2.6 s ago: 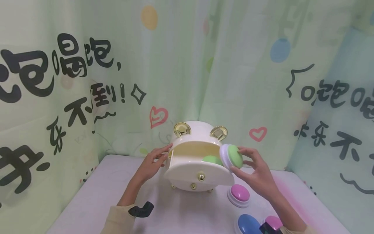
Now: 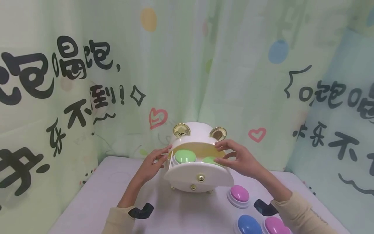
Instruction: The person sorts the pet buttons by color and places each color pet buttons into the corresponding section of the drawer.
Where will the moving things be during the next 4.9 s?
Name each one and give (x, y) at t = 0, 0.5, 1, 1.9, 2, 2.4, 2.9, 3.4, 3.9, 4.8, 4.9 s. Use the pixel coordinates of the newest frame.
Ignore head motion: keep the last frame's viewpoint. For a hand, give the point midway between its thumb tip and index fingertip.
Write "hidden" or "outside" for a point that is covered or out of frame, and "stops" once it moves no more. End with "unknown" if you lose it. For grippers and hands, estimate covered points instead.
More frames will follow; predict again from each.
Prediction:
white semicircular drawer with gold knob: (199, 173) (199, 173) (199, 173) (199, 173) (199, 173) (199, 173) (199, 173) (198, 172) (198, 171) (197, 154) (197, 154)
right hand: (220, 154) (224, 152) (229, 154) (223, 170) (222, 171) (214, 179) (208, 180) (206, 179) (204, 177) (202, 161) (202, 159)

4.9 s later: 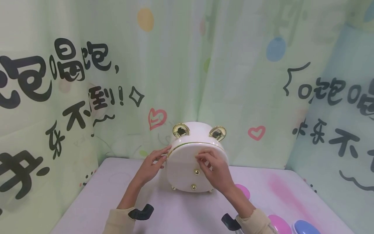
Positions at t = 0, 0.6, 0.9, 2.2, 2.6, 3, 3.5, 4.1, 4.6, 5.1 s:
white rectangular drawer with gold knob: (197, 171) (197, 171) (197, 171) (197, 171) (197, 171) (197, 171) (197, 173) (198, 176) (198, 180) (198, 182)
right hand: (202, 159) (201, 157) (201, 158) (202, 173) (200, 172) (200, 172) (201, 175) (201, 182) (201, 187) (202, 191)

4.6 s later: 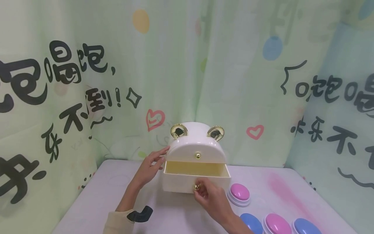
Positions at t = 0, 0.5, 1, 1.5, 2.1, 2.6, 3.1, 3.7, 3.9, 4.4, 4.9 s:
right hand: (200, 188) (201, 192) (201, 195) (202, 198) (203, 202) (210, 209) (217, 210) (231, 207) (236, 207) (239, 211) (240, 216)

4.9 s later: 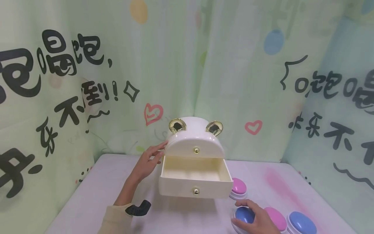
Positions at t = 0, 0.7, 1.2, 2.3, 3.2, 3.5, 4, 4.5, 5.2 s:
blue pet button: (244, 218) (243, 219) (243, 219) (254, 207) (258, 193) (258, 189) (255, 182) (250, 177) (241, 171)
right hand: (237, 210) (235, 216) (235, 215) (245, 199) (250, 182) (250, 181) (247, 174) (243, 170) (236, 165)

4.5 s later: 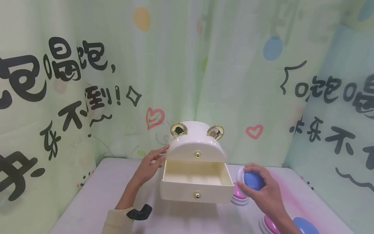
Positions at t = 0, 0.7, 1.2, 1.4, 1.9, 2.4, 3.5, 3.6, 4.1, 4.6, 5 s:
blue pet button: (251, 180) (242, 174) (234, 172) (231, 171) (224, 168) (217, 168) (212, 173) (212, 174) (211, 180) stops
right hand: (245, 174) (237, 169) (229, 167) (226, 167) (219, 167) (212, 168) (206, 171) (207, 172) (208, 172) (209, 170) (210, 168)

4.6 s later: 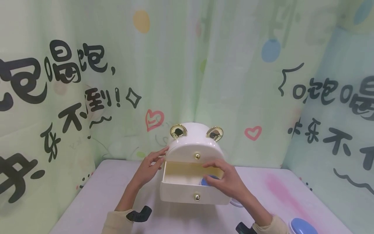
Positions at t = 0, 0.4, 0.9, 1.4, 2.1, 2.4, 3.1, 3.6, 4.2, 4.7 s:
right hand: (209, 171) (210, 170) (217, 170) (230, 168) (246, 173) (247, 181) (263, 190) (275, 195) (283, 208) (287, 214)

